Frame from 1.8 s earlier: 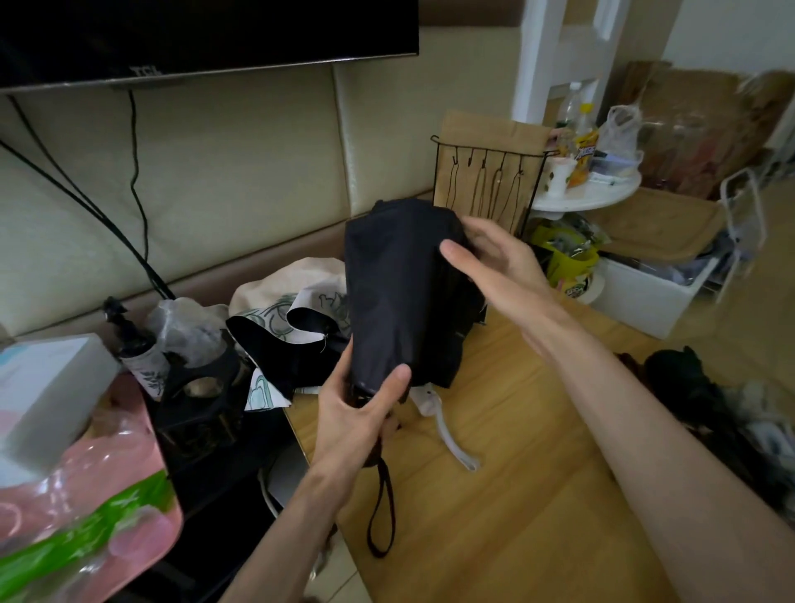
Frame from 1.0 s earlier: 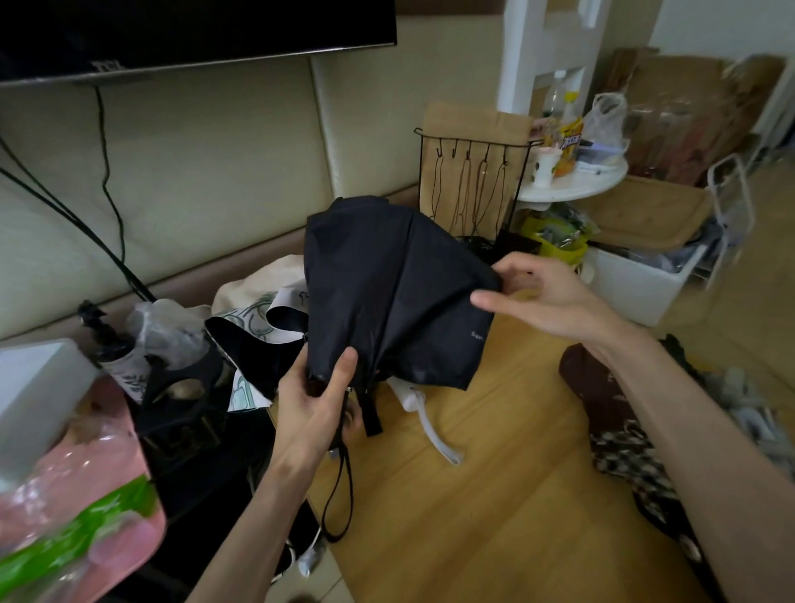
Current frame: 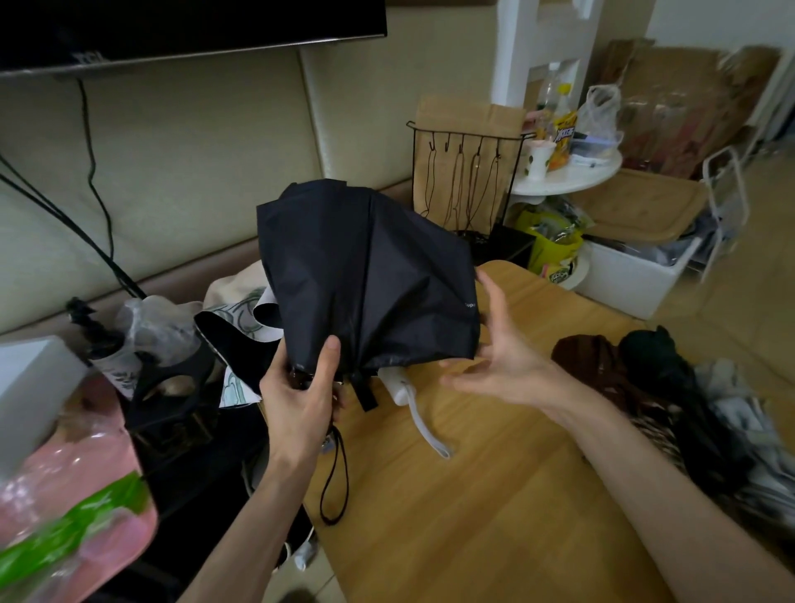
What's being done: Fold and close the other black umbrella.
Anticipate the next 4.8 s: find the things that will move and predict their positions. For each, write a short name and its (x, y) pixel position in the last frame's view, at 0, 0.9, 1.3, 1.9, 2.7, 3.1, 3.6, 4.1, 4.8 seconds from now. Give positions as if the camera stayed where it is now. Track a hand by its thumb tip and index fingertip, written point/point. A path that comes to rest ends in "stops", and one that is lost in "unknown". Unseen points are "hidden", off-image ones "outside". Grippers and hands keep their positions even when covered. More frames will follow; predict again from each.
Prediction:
black folding umbrella: (354, 283) (347, 283) (342, 284) (357, 286) (375, 299) (372, 318) (354, 290) (341, 283) (339, 276)
left hand: (332, 338)/(326, 354) (329, 337)/(322, 351) (319, 333)/(314, 356) (341, 341)/(327, 350) (407, 393)/(329, 314) unknown
right hand: (444, 380)/(465, 272) (455, 334)/(453, 314) (473, 343)/(464, 308) (476, 246)/(469, 238) (434, 230)/(437, 211) (375, 270)/(343, 214) (387, 331)/(394, 319) (364, 313)/(368, 250) (350, 285)/(376, 268)

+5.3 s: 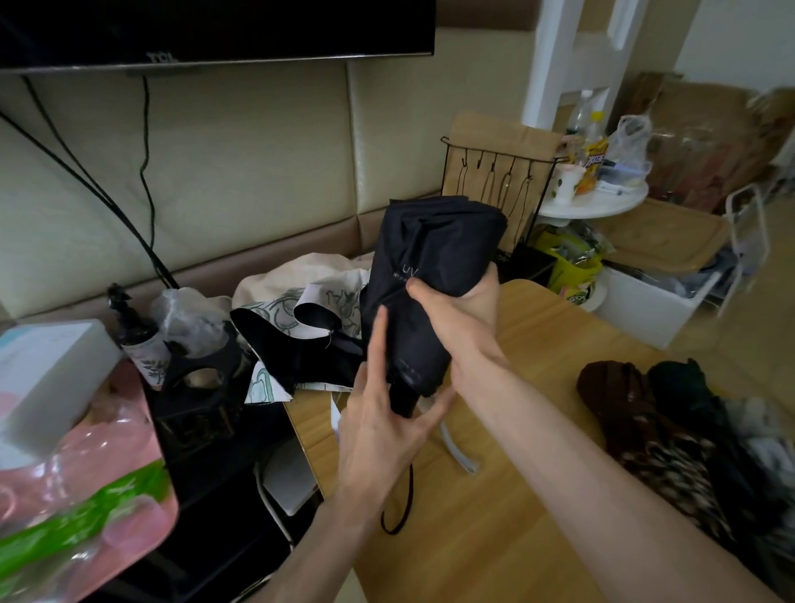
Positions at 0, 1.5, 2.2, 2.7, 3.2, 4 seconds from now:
black folding umbrella: (425, 280) (421, 301) (421, 309) (437, 323) (458, 342) (433, 333)
left hand: (457, 391)/(373, 307) (409, 355)/(390, 363) (382, 348)/(375, 372) (387, 351)/(364, 383) (400, 358)/(379, 385) (387, 360)/(369, 381)
right hand: (405, 277)/(453, 256) (449, 254)/(446, 228) (503, 308)/(502, 305) (526, 345)/(507, 305) (554, 325)/(574, 340) (525, 323)/(512, 319)

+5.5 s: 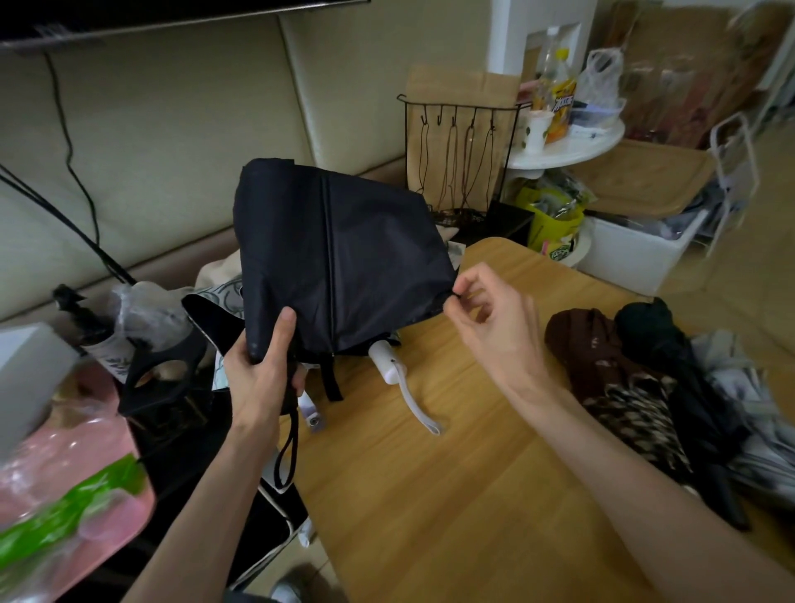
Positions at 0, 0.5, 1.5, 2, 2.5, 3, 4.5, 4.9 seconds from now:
black folding umbrella: (325, 264) (328, 260) (339, 258) (349, 263) (347, 266) (344, 282) (334, 278) (364, 297)
left hand: (290, 309)/(288, 340) (292, 307)/(285, 342) (303, 311)/(298, 344) (309, 313)/(298, 349) (312, 314)/(305, 343) (294, 327)/(276, 351) (328, 318)/(325, 304) (355, 341)/(306, 286)
right hand: (448, 300)/(456, 294) (478, 284)/(481, 281) (471, 291)/(478, 317) (439, 237)/(435, 239) (429, 222)/(432, 235) (436, 255)/(425, 266) (350, 193)/(353, 144) (363, 202)/(363, 186)

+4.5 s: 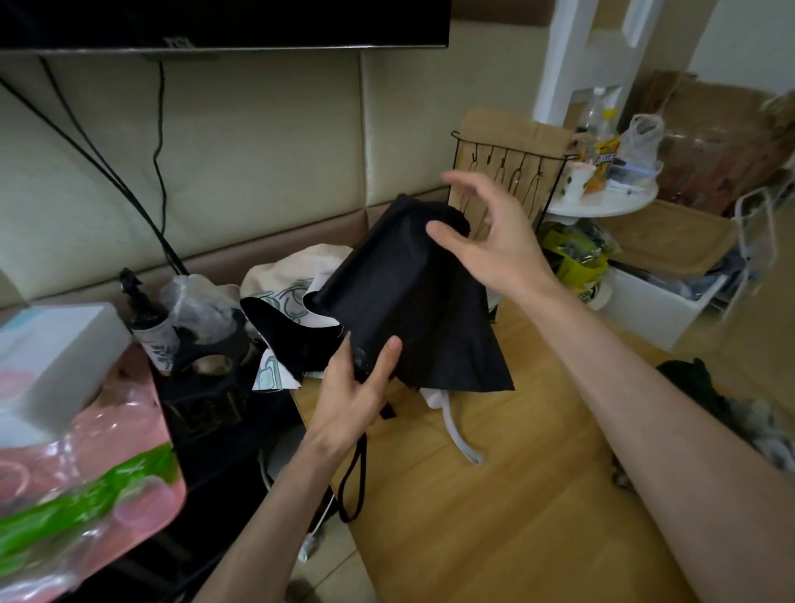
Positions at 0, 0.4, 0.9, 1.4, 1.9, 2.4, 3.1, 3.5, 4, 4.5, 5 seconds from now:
black folding umbrella: (407, 301) (431, 322) (435, 315) (428, 300) (427, 293) (406, 288) (391, 280) (399, 278) (408, 282) (416, 289) (415, 289)
left hand: (399, 338)/(394, 324) (425, 364)/(378, 305) (407, 354)/(380, 307) (372, 331)/(378, 349) (360, 324)/(353, 361) (361, 320)/(361, 347) (349, 316)/(348, 341) (355, 314)/(356, 348) (365, 320)/(368, 347) (366, 323)/(366, 351) (362, 326)/(358, 354)
right hand: (434, 225)/(441, 181) (438, 233)/(441, 219) (447, 213)/(444, 202) (501, 274)/(497, 257) (533, 269)/(520, 272) (491, 323)/(488, 305) (482, 348)/(497, 340) (517, 327)/(526, 332) (521, 305)/(511, 298) (511, 261)/(500, 261) (496, 266)/(492, 253)

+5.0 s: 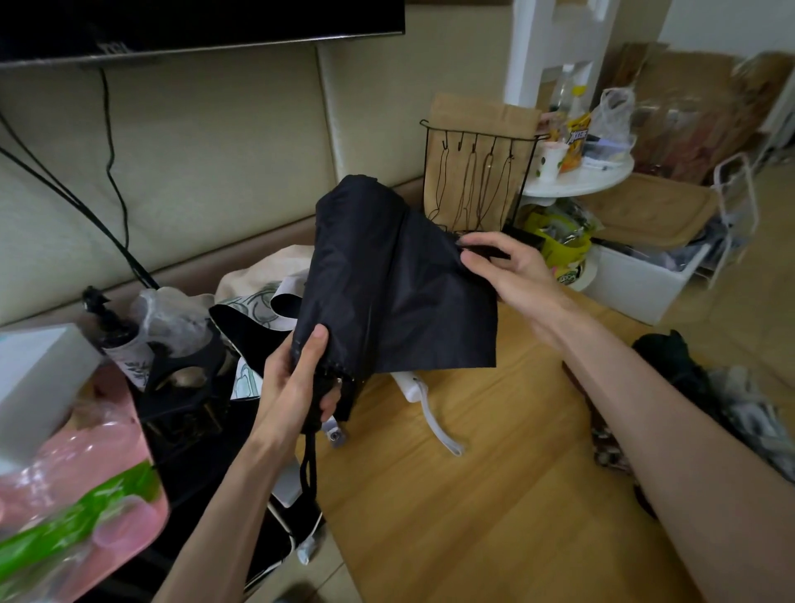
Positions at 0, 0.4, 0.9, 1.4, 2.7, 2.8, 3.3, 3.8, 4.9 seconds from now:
black folding umbrella: (379, 283) (391, 298) (394, 292) (385, 291) (385, 317) (380, 311) (389, 304) (402, 310) (399, 311)
left hand: (324, 326)/(325, 355) (331, 329)/(328, 362) (335, 329)/(331, 360) (326, 327)/(327, 362) (384, 343)/(380, 334) (374, 339)/(371, 334) (373, 346)/(372, 330) (385, 361)/(383, 352) (376, 354)/(383, 340)
right hand: (461, 253)/(456, 241) (469, 280)/(462, 285) (502, 275)/(498, 266) (485, 280)/(477, 277) (359, 260)/(379, 196) (397, 231)/(395, 174) (418, 232)/(420, 225) (429, 233)/(426, 240) (426, 271)/(408, 248)

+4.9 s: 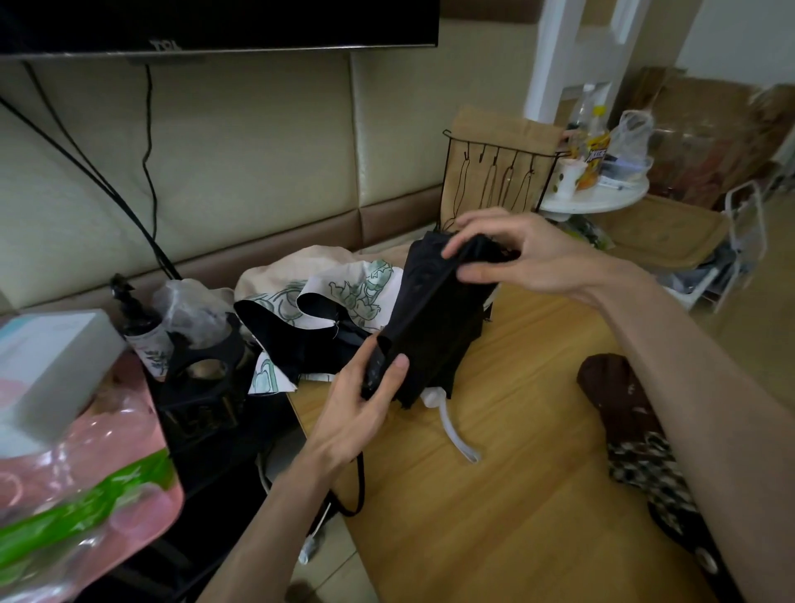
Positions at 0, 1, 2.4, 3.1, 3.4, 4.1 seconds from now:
black folding umbrella: (430, 317) (422, 311) (415, 305) (412, 307) (415, 309) (398, 297)
left hand: (405, 358)/(411, 344) (410, 367)/(391, 304) (419, 379)/(378, 298) (414, 377)/(373, 298) (418, 383)/(373, 299) (402, 357)/(363, 296)
right hand: (461, 280)/(443, 256) (478, 247)/(483, 237) (449, 223)/(450, 239) (455, 235)/(457, 242) (453, 229)/(452, 239) (409, 279)/(445, 244)

